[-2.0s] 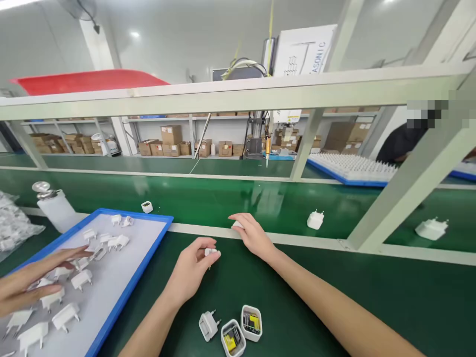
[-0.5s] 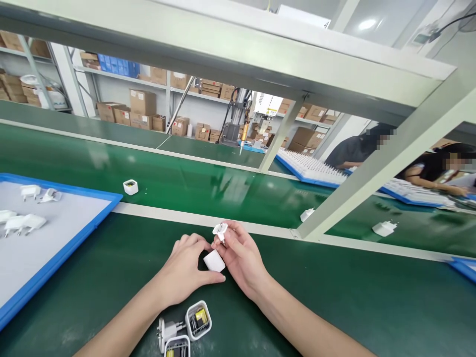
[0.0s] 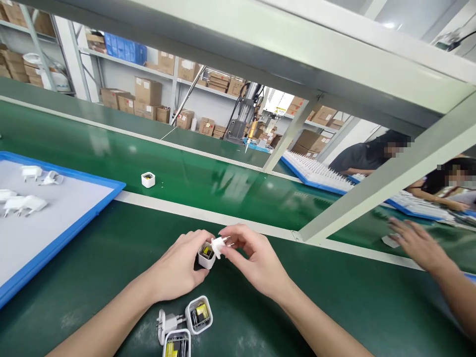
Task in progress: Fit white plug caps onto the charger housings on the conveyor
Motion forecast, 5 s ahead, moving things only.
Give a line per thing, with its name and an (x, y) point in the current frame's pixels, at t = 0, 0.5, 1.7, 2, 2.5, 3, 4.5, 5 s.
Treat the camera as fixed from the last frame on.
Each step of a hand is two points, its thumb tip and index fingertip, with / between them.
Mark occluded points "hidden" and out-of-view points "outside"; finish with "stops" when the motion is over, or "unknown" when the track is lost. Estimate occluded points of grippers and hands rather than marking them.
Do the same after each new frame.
white plug cap: (219, 246) (205, 249) (189, 251) (179, 261) (242, 196) hidden hidden hidden
white charger housing: (207, 255) (203, 258) (187, 255) (180, 263) (239, 202) hidden hidden hidden
white plug cap: (167, 324) (167, 324) (167, 324) (167, 324) (167, 324) (167, 324) (189, 245) (201, 254)
white charger housing: (148, 179) (148, 179) (148, 179) (148, 179) (148, 179) (153, 224) (168, 260) (186, 259)
left hand: (204, 267)/(214, 251) (212, 258)/(218, 248) (213, 266)/(215, 253) (215, 266)/(216, 253) (206, 238)/(209, 228) (204, 238)/(202, 209) (206, 263)/(198, 250) (210, 267)/(201, 257)
right hand: (221, 244)/(218, 238) (214, 248)/(215, 249) (215, 249)/(212, 258) (215, 251)/(215, 261) (254, 189)/(259, 187) (204, 222)/(203, 207) (207, 254)/(190, 246) (208, 260)/(205, 247)

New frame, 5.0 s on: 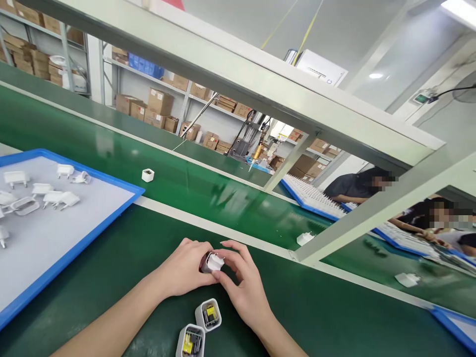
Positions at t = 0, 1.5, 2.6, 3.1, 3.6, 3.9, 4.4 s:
white plug cap: (215, 262) (243, 210) (286, 232) stops
white charger housing: (207, 264) (237, 214) (282, 235) stops
white charger housing: (148, 176) (148, 176) (206, 224) (214, 234) (211, 244) (211, 251) (211, 263)
white plug cap: hidden hidden (14, 225) (13, 225) (185, 213) (231, 235) (225, 243)
left hand: (217, 276)/(209, 266) (217, 260)/(215, 239) (197, 233)/(201, 220) (210, 245)/(209, 232) (213, 246)/(208, 236) (216, 263)/(213, 244) (214, 267)/(211, 253)
right hand: (217, 269)/(215, 257) (244, 208)/(247, 212) (189, 224)/(191, 216) outside (156, 221)/(174, 214) (222, 236)/(226, 230) (225, 244)/(230, 234)

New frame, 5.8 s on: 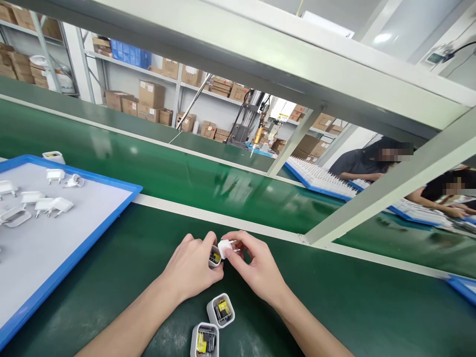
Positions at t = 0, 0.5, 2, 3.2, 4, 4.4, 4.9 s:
white charger housing: (214, 257) (220, 259) (224, 245) (284, 206) stops
white plug cap: (225, 248) (224, 254) (228, 243) (288, 203) stops
white charger housing: (54, 157) (54, 157) (54, 157) (121, 168) (238, 283) (246, 294) (224, 291)
white plug cap: hidden hidden hidden hidden hidden outside (184, 271)
left hand: (217, 264)/(213, 256) (223, 270)/(210, 263) (226, 274)/(216, 258) (219, 243)/(225, 245) (127, 257)/(127, 248) outside (200, 280)/(188, 257)
right hand: (226, 247)/(222, 243) (221, 253)/(221, 255) (230, 251)/(228, 256) (147, 179)/(149, 174) (233, 269)/(235, 252) (234, 283)/(233, 268) (221, 298)/(220, 285)

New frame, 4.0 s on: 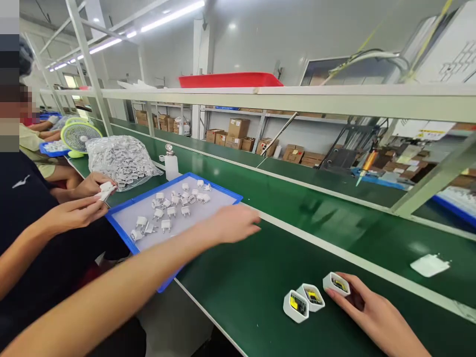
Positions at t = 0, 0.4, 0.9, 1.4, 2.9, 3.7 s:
white charger housing: (336, 286) (345, 298) (320, 292) (287, 273) (291, 266) (291, 265)
white plug cap: hidden (184, 246) (327, 264) (309, 239) (301, 247) (302, 253)
left hand: (256, 231)/(251, 230) (178, 247)/(179, 246) (303, 260)/(289, 250) (300, 249)/(289, 249) (304, 280)/(293, 267) (304, 279)/(294, 268)
right hand: (330, 287)/(332, 280) (331, 296)/(329, 290) (316, 302)/(314, 294) (303, 282)/(301, 278) (301, 261)/(299, 266) (305, 269)/(302, 273)

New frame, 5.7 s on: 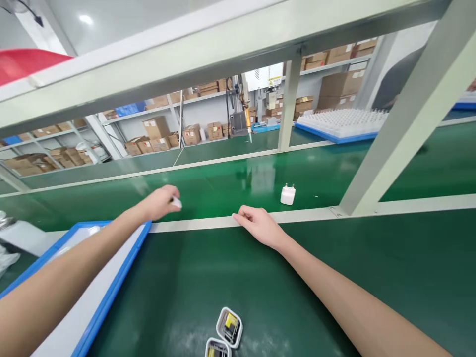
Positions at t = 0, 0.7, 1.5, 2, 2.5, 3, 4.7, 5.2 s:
white charger housing: (176, 203) (198, 273) (204, 280) (206, 280) (211, 291) (212, 284) hidden hidden
white plug cap: hidden hidden outside (54, 308) (212, 241) (211, 274) hidden hidden
left hand: (192, 216)/(191, 206) (132, 299)/(145, 275) outside (69, 312)/(64, 305) (208, 282)/(201, 244) (212, 291)/(209, 283) (209, 267)/(212, 255) (203, 273)/(205, 256)
right hand: (233, 216)/(245, 226) (207, 279)/(200, 256) (209, 292)/(214, 279) (201, 256)/(200, 237) (210, 243)/(211, 243) (207, 277)/(211, 279) unknown

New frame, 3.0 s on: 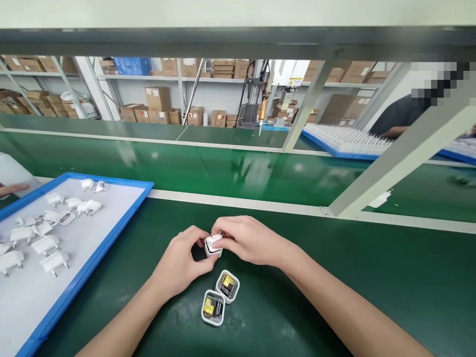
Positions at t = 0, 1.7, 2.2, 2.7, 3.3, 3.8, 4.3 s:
white charger housing: (213, 250) hidden hidden hidden (301, 183) (301, 183) hidden
white plug cap: (214, 241) hidden hidden hidden (306, 179) (306, 179) hidden
white plug cap: hidden (65, 250) (65, 250) (127, 236) (201, 219) (223, 209) (227, 212)
white charger housing: (228, 286) (228, 286) (228, 286) (228, 286) (225, 274) (227, 226) hidden
left hand: (215, 254)/(213, 247) (215, 234)/(217, 225) (210, 238)/(212, 224) (68, 245)/(77, 241) (204, 221)/(203, 209) (227, 205)/(230, 205) (225, 206)/(234, 201)

